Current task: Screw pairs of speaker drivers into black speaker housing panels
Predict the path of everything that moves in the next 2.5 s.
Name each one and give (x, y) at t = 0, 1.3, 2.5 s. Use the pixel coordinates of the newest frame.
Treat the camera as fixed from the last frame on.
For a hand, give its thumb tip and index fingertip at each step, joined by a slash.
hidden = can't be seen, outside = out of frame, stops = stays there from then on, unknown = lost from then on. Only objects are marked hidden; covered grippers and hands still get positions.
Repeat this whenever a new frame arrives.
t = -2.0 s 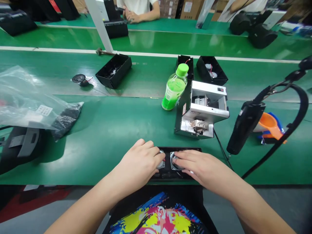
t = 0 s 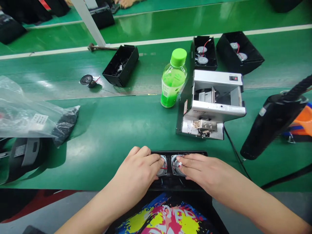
left hand: (158, 173)/(163, 165) (163, 171)/(168, 159) (182, 176)/(185, 160)
right hand: (188, 174)/(177, 170) (239, 154)/(301, 141) unknown

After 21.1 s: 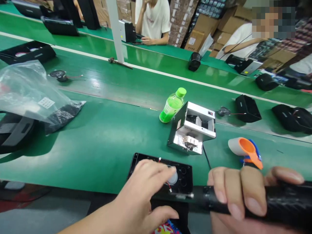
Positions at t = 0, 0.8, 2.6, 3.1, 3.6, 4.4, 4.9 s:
left hand: (175, 202)/(177, 178) (144, 180)/(150, 163) (150, 181)/(151, 168) (151, 180)/(151, 168) (151, 180)/(152, 167) (144, 177)/(150, 166) (145, 176)/(149, 167)

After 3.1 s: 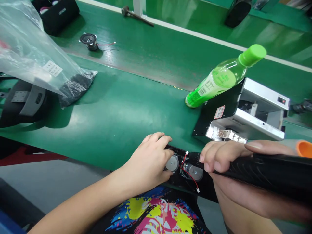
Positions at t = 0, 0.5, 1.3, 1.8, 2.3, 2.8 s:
left hand: (170, 171)/(170, 158) (170, 172)/(172, 157) (162, 165)/(168, 155) (163, 165)/(168, 157) (158, 167)/(173, 154) (166, 168)/(173, 155)

